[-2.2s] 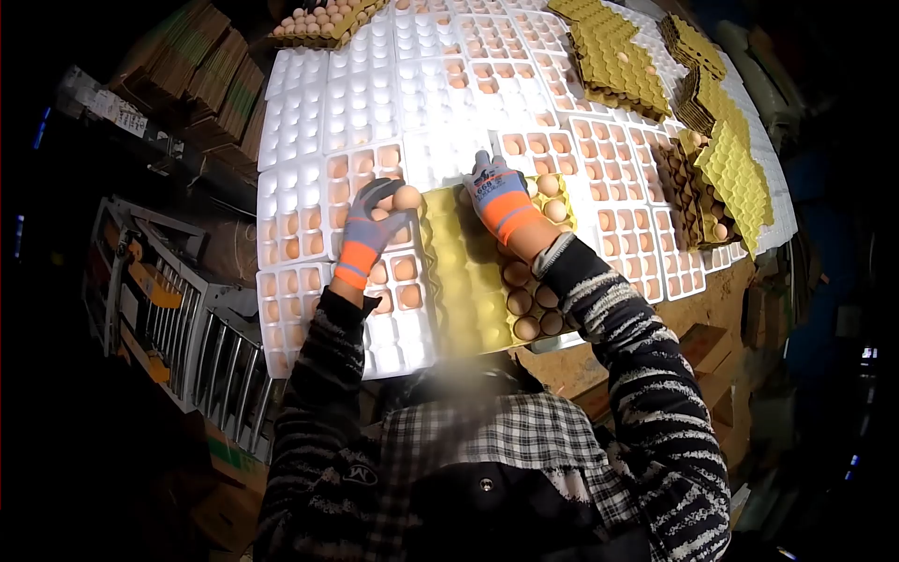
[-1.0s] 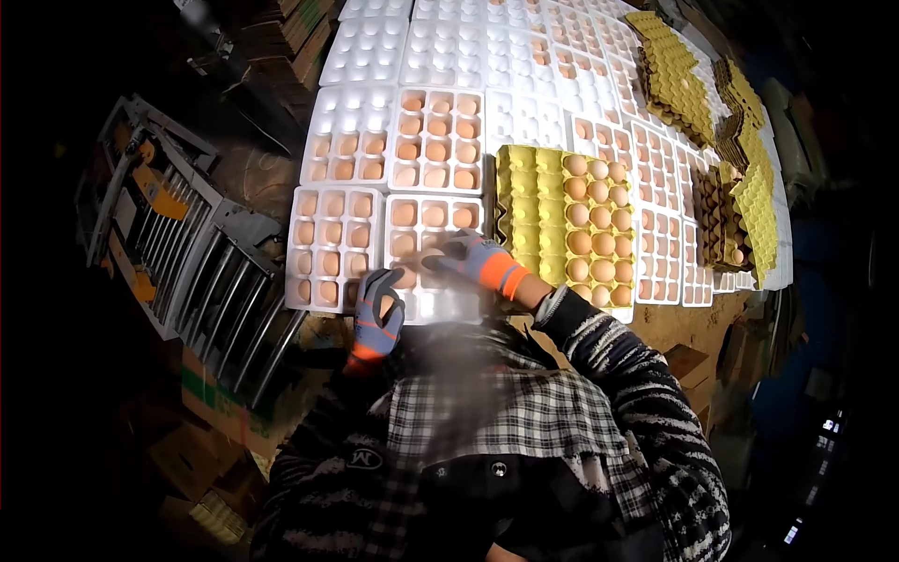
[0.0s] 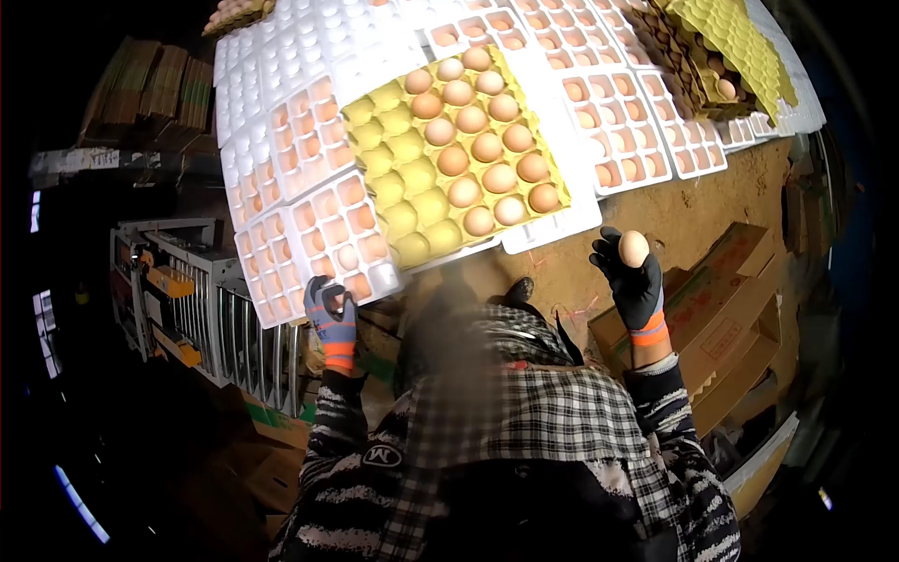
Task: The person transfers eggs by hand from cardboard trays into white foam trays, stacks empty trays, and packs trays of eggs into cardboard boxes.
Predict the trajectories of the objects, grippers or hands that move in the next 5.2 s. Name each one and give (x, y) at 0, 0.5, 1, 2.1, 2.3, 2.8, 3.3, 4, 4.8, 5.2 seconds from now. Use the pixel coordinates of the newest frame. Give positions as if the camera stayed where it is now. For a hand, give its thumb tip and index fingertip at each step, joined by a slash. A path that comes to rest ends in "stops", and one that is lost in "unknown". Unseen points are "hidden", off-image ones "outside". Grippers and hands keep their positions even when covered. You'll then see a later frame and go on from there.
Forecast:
brown egg: (634, 249) (586, 250) hidden hidden hidden hidden hidden hidden hidden hidden
handful of brown eggs: (493, 216) hidden hidden (472, 220) (433, 209) (358, 256) (267, 253) (256, 179) hidden hidden
handful of brown eggs: (539, 184) hidden hidden (550, 197) (568, 185) (538, 200) (281, 174) (245, 144) hidden hidden
handful of brown eggs: hidden hidden hidden hidden hidden hidden hidden hidden (427, 141) (401, 124)
handful of brown eggs: hidden hidden hidden hidden hidden hidden hidden hidden (481, 132) (475, 105)
left hand: (346, 294)/(338, 289) (334, 252)/(317, 232) (353, 224)/(338, 207) (493, 245)/(490, 216) (452, 223)/(436, 195) (367, 261)/(347, 238) (264, 258)/(252, 239) (257, 164)/(245, 151) (437, 154)/(427, 123) (421, 124)/(402, 111)
right hand: (648, 253)/(611, 232) (585, 253)/(587, 247) (532, 210)/(536, 214) (560, 207)/(550, 192) (579, 203)/(570, 162) (525, 222)/(520, 185) (262, 191)/(260, 171) (235, 149)/(223, 136) (494, 139)/(485, 115) (481, 114)/(473, 97)

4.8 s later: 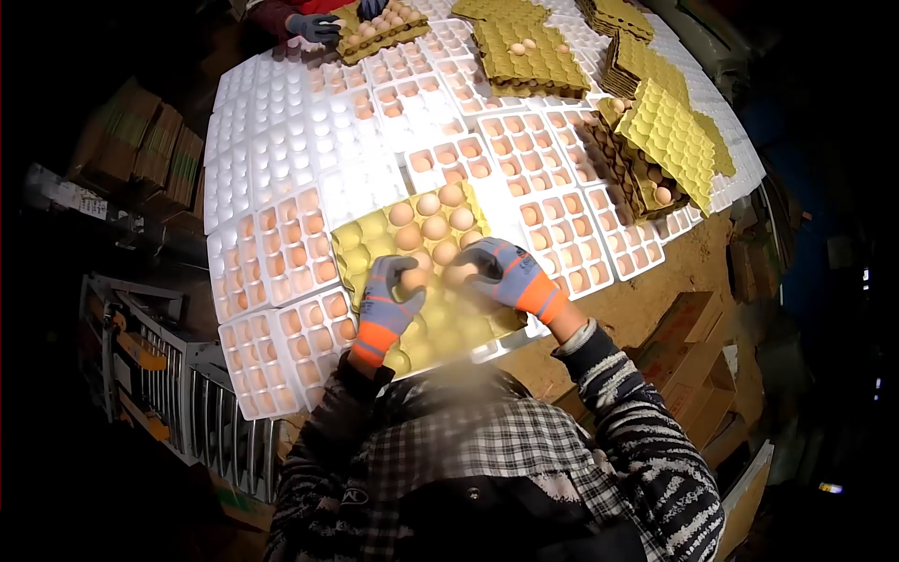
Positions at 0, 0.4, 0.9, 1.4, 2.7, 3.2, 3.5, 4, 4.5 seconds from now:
handful of brown eggs: (413, 278) (390, 259) (344, 236) (213, 267) hidden hidden hidden hidden hidden
handful of brown eggs: (458, 274) (454, 250) (417, 218) (213, 237) hidden hidden hidden hidden hidden
handful of brown eggs: hidden hidden hidden hidden (388, 209) (428, 201) (418, 230) (448, 292) (329, 195)
handful of brown eggs: hidden hidden hidden hidden (451, 213) (483, 188) (495, 184) (463, 225) (358, 191)
left hand: (421, 289)/(414, 263) (407, 260)/(390, 246) (358, 244)/(339, 219) (211, 268)/(202, 257) (379, 232)/(371, 198) (432, 215)/(428, 186) (433, 238)/(437, 208) (451, 307)/(447, 275) (331, 184)/(330, 165)
right hand: (468, 280)/(461, 258) (459, 260)/(451, 242) (426, 231)/(415, 202) (221, 240)/(213, 226) (451, 219)/(454, 207) (474, 198)/(464, 169) (494, 197)/(477, 168) (471, 233)/(457, 211) (362, 192)/(352, 183)

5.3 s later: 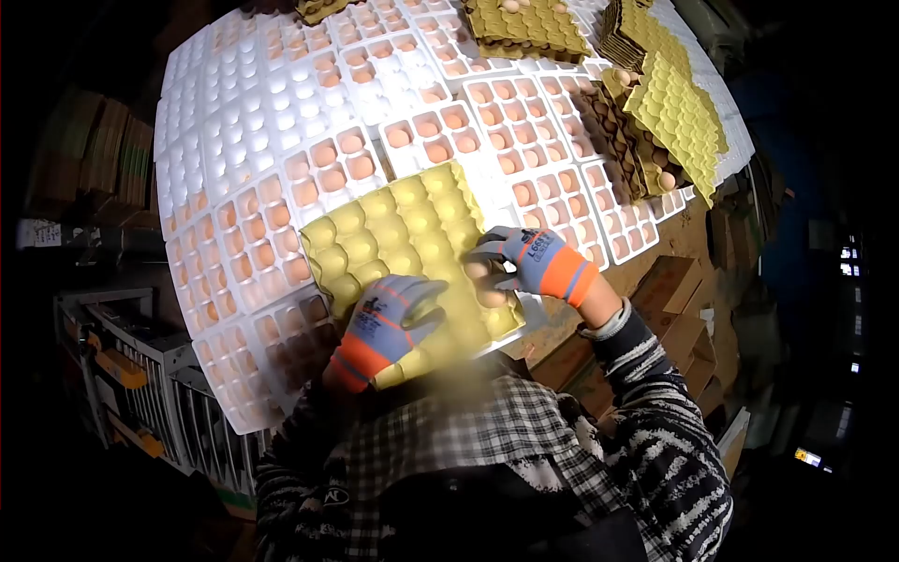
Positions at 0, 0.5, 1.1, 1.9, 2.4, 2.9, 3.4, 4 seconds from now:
yellow cardboard egg tray: (407, 267) (412, 269) (406, 270) (696, 126) (674, 114) stops
yellow cardboard egg tray: hidden hidden hidden (543, 291) (543, 291) (411, 288) (284, 338) (260, 330)
handful of brown eggs: (485, 282) (484, 291) (471, 166) hidden hidden hidden hidden hidden
left hand: (442, 316)/(442, 288) (385, 315)/(378, 286) (354, 337)/(325, 312) (482, 223)/(450, 153) (319, 328)/(296, 310) (361, 309)/(325, 300) (237, 376)/(223, 354) (315, 388)/(297, 363)
right hand: (492, 282)/(474, 256) (500, 316)/(489, 296) (477, 171)/(470, 154) (753, 191)/(755, 172) (733, 184)/(730, 154) (474, 272)/(485, 232) (353, 332)/(367, 278) (331, 377)/(313, 356)

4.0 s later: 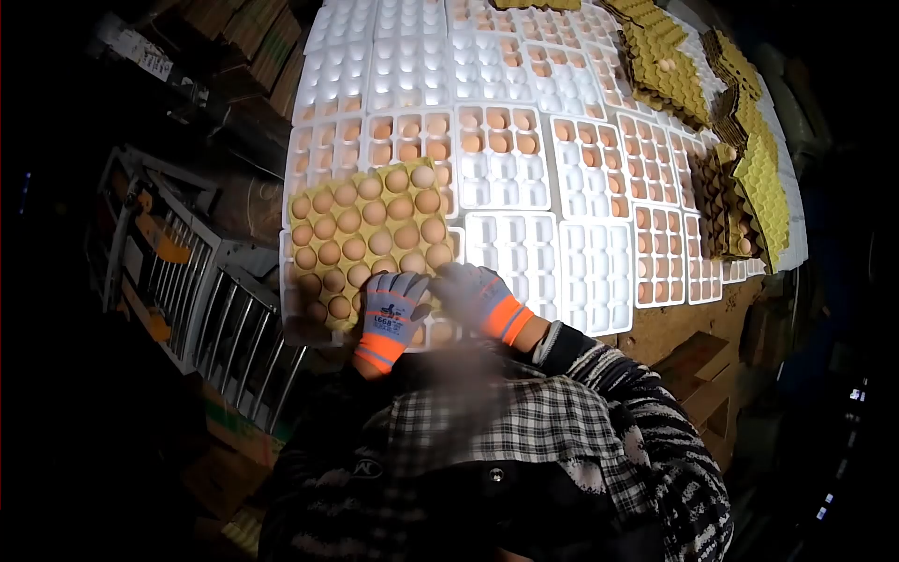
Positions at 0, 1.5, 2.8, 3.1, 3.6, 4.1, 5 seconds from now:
handful of brown eggs: (400, 285) (484, 168) hidden hidden hidden hidden hidden
handful of brown eggs: (444, 281) (536, 189) hidden hidden hidden hidden hidden
handful of brown eggs: hidden hidden (345, 190) (362, 183) (367, 211) (573, 199) hidden
handful of brown eggs: hidden hidden (434, 160) (433, 155) (381, 172) (611, 198) (589, 208)
left hand: (427, 313)/(425, 280) (482, 177)/(489, 161) (361, 194)/(352, 165) (363, 185)/(358, 171) (370, 221)/(366, 195) (569, 222)/(582, 197) (450, 208)/(460, 184)
right hand: (444, 309)/(434, 283) (532, 198)/(531, 177) (437, 171)/(430, 144) (427, 164)/(423, 140) (388, 182)/(388, 166) (611, 218)/(611, 197) (592, 232)/(586, 218)

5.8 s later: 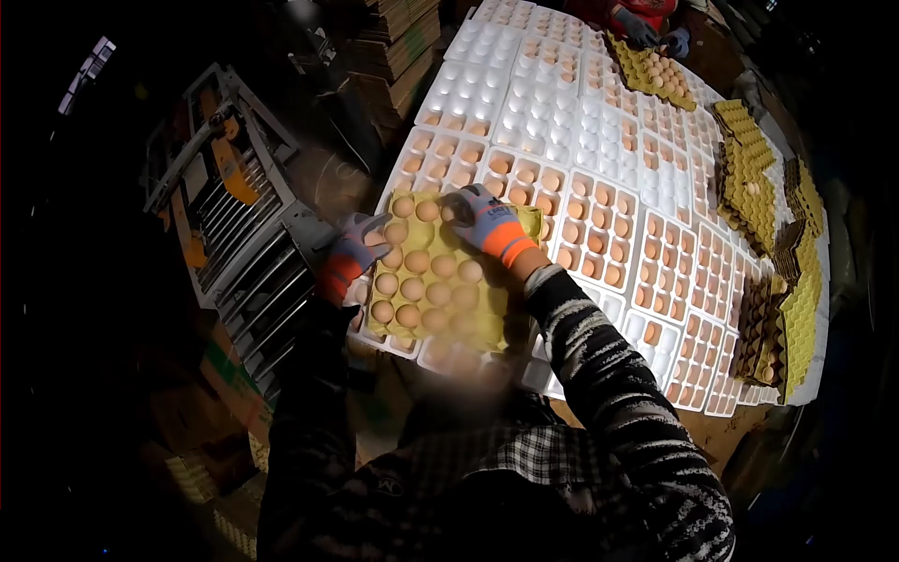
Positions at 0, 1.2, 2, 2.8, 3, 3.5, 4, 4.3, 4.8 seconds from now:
handful of brown eggs: (379, 236) (488, 281) (567, 312) hidden hidden hidden hidden hidden hidden
handful of brown eggs: (452, 212) (601, 313) (609, 315) hidden hidden hidden hidden hidden hidden
handful of brown eggs: hidden hidden hidden (381, 256) (382, 254) (378, 279) (410, 320) (449, 343) (556, 355)
handful of brown eggs: hidden hidden hidden (489, 254) (454, 281) (464, 292) (457, 312) (457, 302) (595, 327)
left hand: (388, 243)/(382, 216) (492, 290)/(492, 271) (532, 277)/(547, 249) (384, 267)/(389, 238) (383, 265)/(382, 242) (382, 298)/(388, 269) (411, 335)/(404, 301) (459, 358)/(449, 326) (553, 369)/(564, 345)
right hand: (451, 221)/(449, 202) (598, 326)/(607, 302) (611, 319)/(611, 301) (475, 270)/(461, 255) (461, 300)/(454, 293) (475, 310)/(458, 281) (458, 319)/(458, 306) (440, 327)/(447, 320) (589, 346)/(591, 329)

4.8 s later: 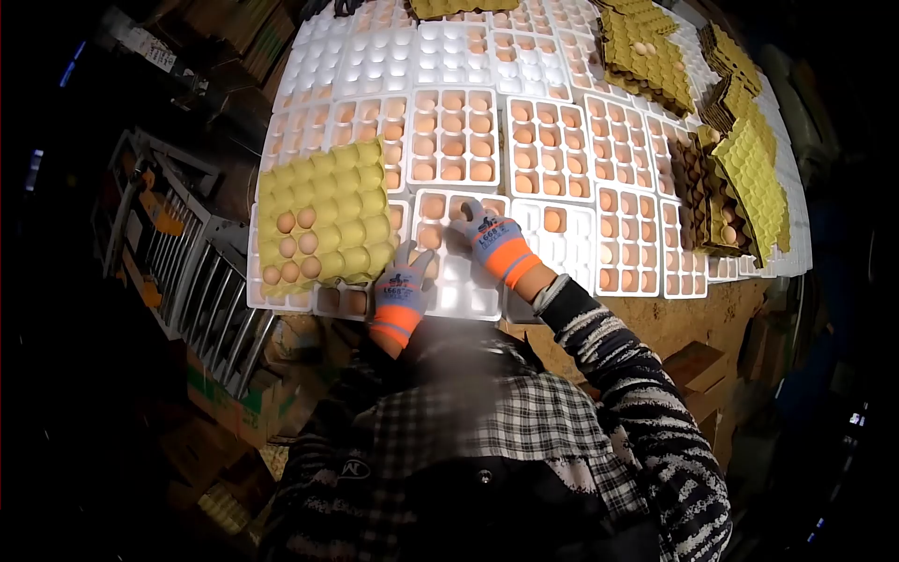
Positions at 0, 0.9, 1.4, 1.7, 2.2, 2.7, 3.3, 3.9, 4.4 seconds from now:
handful of brown eggs: (461, 225) (408, 264) hidden hidden hidden hidden hidden hidden hidden
handful of brown eggs: (281, 273) (281, 273) (259, 279) (266, 275) (282, 249) (326, 258) (526, 248) hidden hidden
handful of brown eggs: (306, 230) (306, 230) (300, 245) (306, 238) (280, 216) (529, 298) (543, 270) hidden hidden
brown egg: (288, 246) (288, 246) (288, 246) (288, 246) (288, 246) (288, 246) (288, 246) (288, 246) (279, 211)
left hand: (427, 280)/(429, 252) (321, 292)/(311, 265) (265, 282)/(250, 268) (268, 287)/(262, 260) (291, 267)/(278, 238) (329, 272)/(320, 241) (527, 261)/(540, 231) (376, 193)/(378, 158) (283, 212)/(273, 193)
right hand: (460, 246)/(458, 228) (413, 271)/(400, 235) (291, 256)/(285, 240) (301, 255)/(302, 229) (283, 227)/(284, 214) (532, 305)/(538, 287) (547, 275)/(547, 251) (503, 256)/(500, 222) (345, 265)/(337, 251)

